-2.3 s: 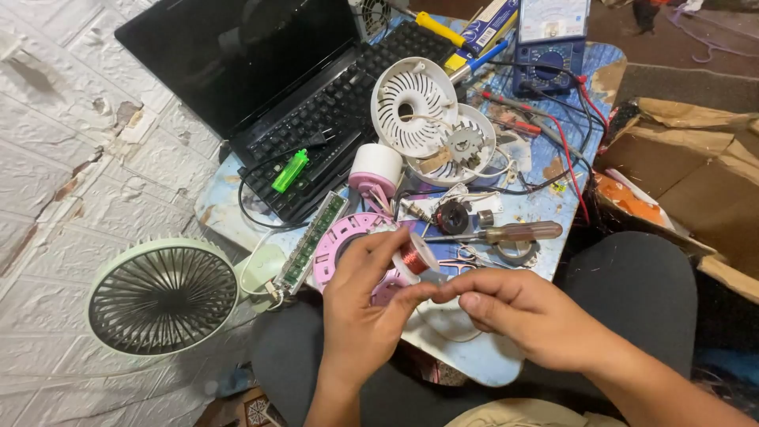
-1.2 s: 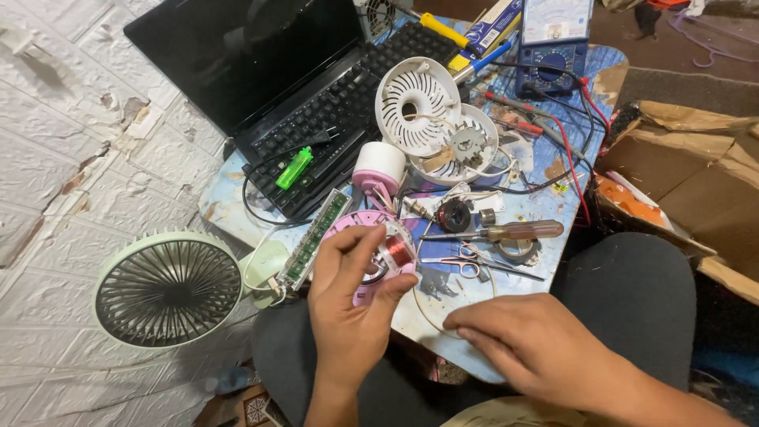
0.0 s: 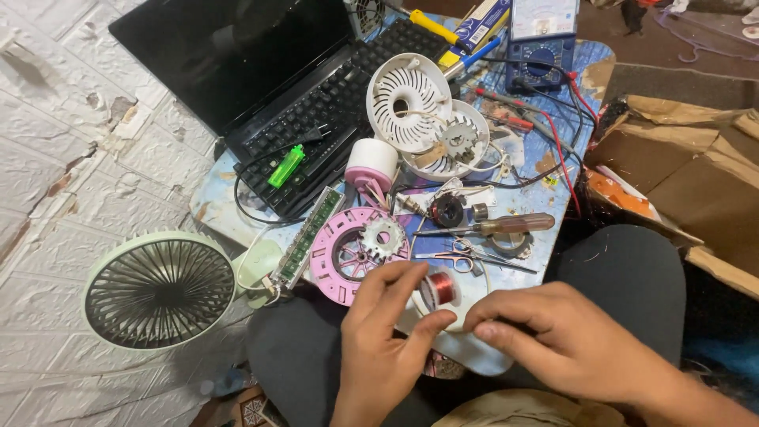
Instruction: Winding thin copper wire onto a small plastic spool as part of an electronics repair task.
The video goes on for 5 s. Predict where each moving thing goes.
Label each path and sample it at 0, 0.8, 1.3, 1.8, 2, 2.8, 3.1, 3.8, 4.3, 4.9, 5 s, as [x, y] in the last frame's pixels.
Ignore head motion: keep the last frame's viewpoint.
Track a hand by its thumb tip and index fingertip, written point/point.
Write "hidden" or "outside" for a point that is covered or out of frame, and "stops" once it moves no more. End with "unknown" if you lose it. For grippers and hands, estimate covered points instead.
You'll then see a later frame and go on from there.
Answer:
small white plastic spool of copper wire: [440, 289] [449, 292] [471, 358] [472, 359] [487, 398] [466, 309] [514, 377] [445, 253] [462, 223] [463, 229] [457, 224]
left hand: [448, 310]/[425, 267] [460, 316]/[435, 273] [466, 394]/[468, 325] [478, 376]/[467, 330] [479, 405]/[487, 361] [476, 349]/[444, 289] [496, 409]/[494, 334] [453, 289]/[429, 231] [464, 243]/[455, 203] [466, 255]/[452, 200] [466, 254]/[447, 196]
right hand: [480, 330]/[467, 333] [469, 338]/[461, 345] [483, 319]/[471, 314] [497, 368]/[488, 352] [499, 365]/[481, 360] [502, 391]/[490, 374] [510, 316]/[496, 306] [471, 301]/[466, 292] [493, 246]/[475, 234] [469, 190]/[451, 192] [465, 187]/[449, 190]

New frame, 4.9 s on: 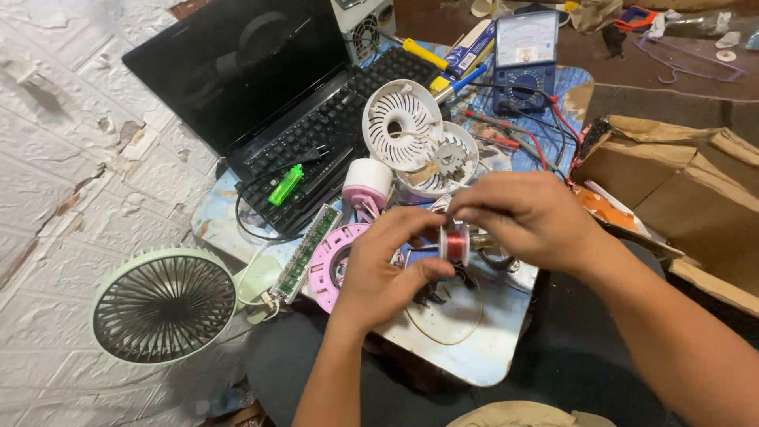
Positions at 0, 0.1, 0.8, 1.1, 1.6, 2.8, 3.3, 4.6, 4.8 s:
small white plastic spool of copper wire: [454, 244] [448, 239] [427, 159] [458, 224] [457, 238] [435, 189] [434, 190] [460, 219] [457, 221]
left hand: [458, 269]/[444, 217] [458, 268]/[439, 213] [434, 188]/[414, 144] [452, 243]/[451, 197] [451, 264]/[450, 211] [439, 209]/[424, 173] [439, 213]/[424, 170] [462, 244]/[449, 196] [463, 240]/[453, 196]
right hand: [459, 207]/[443, 209] [457, 205]/[441, 208] [462, 227]/[459, 226] [472, 181]/[463, 181] [464, 206]/[456, 203] [461, 252]/[454, 248] [479, 250]/[472, 247] [473, 244]/[465, 236] [485, 240]/[471, 232]

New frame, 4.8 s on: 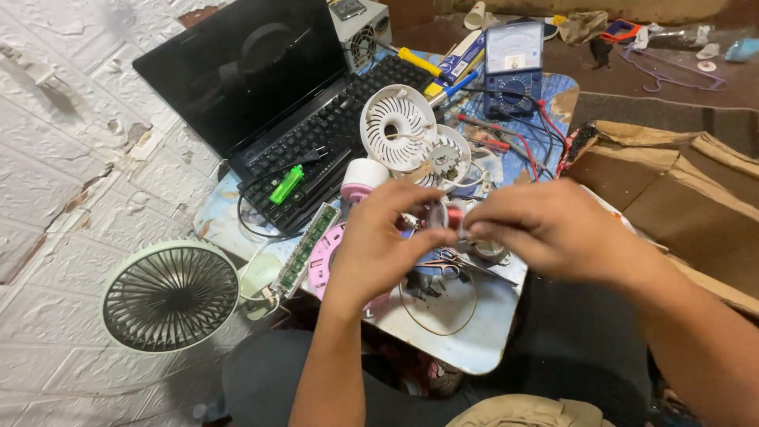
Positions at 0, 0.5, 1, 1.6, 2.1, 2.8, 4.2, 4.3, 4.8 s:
small white plastic spool of copper wire: [451, 217] [462, 243] [457, 227] [467, 236] [457, 212] [432, 197] [319, 168] [322, 168] [353, 184]
left hand: [456, 234]/[447, 193] [460, 266]/[462, 226] [458, 246]/[452, 204] [467, 267]/[458, 209] [462, 236]/[443, 186] [417, 205]/[436, 165] [286, 175]/[332, 164] [289, 173]/[334, 163] [315, 184]/[365, 174]
right hand: [477, 234]/[464, 227] [473, 205]/[463, 204] [476, 200]/[466, 202] [476, 197]/[459, 199] [473, 238]/[461, 235] [476, 236]/[460, 216] [685, 71]/[675, 77] [720, 60]/[704, 71] [679, 97]/[681, 75]

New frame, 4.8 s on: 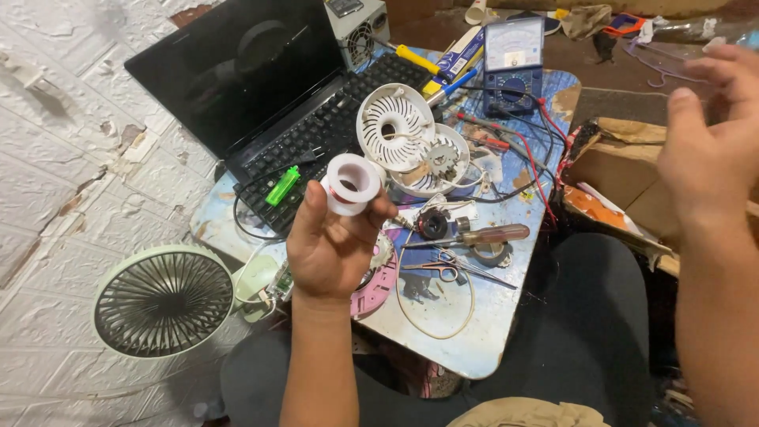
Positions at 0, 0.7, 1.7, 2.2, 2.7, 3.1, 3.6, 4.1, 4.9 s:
small white plastic spool of copper wire: [350, 185] [332, 193] [283, 185] [334, 203] [368, 184] [404, 178] [430, 191] [455, 210] [429, 194]
left hand: [311, 185]/[362, 174] [292, 193]/[351, 183] [242, 189]/[299, 179] [287, 204]/[354, 191] [341, 187]/[366, 159] [412, 196]/[397, 154] [440, 208]/[425, 164] [455, 232]/[446, 179] [437, 213]/[422, 171]
right hand: [685, 93]/[687, 71] [544, 130]/[526, 140] [673, 133]/[655, 141] [588, 131]/[572, 105] [429, 220]/[417, 222] [437, 236]/[421, 227] [454, 217]/[437, 209] [453, 171]/[439, 170] [453, 211]/[443, 210]

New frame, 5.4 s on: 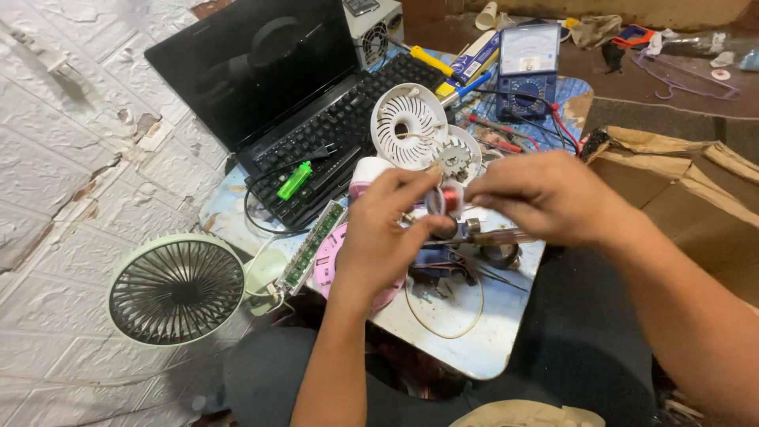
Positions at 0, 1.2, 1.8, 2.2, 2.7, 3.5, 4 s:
right hand: [477, 193]/[467, 205] [493, 220]/[456, 219] [478, 223]/[464, 217] [473, 241]/[459, 236] [470, 239]/[462, 238] [469, 234]/[465, 235] [471, 228]/[464, 232]

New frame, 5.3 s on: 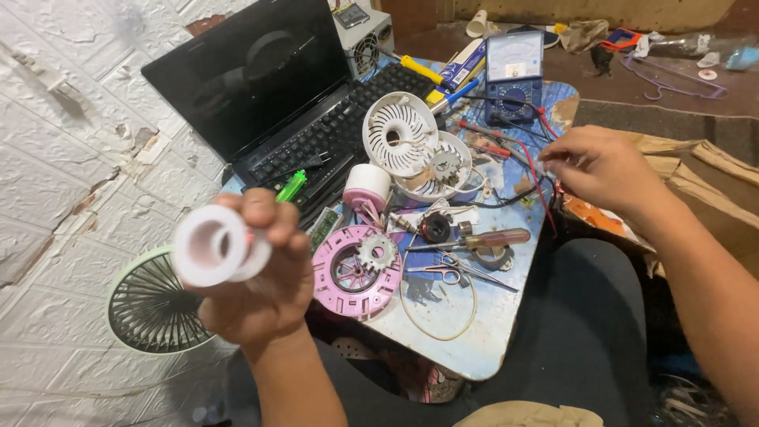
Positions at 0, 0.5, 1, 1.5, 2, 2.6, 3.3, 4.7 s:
small white plastic spool of copper wire: [221, 247] [181, 201] [129, 206] [222, 203] [420, 213] [442, 199] [477, 245] [406, 231]
left hand: [200, 284]/[233, 212] [157, 235]/[188, 172] [119, 242]/[132, 182] [187, 238]/[230, 179] [399, 234]/[418, 182] [448, 221]/[432, 171] [472, 267]/[474, 219] [386, 195]/[411, 212]
right hand: [549, 163]/[542, 159] [591, 128]/[567, 141] [650, 114]/[628, 135] [674, 161]/[650, 112] [459, 263]/[425, 240] [475, 275]/[456, 256] [493, 196]/[486, 202] [493, 221]/[486, 222]

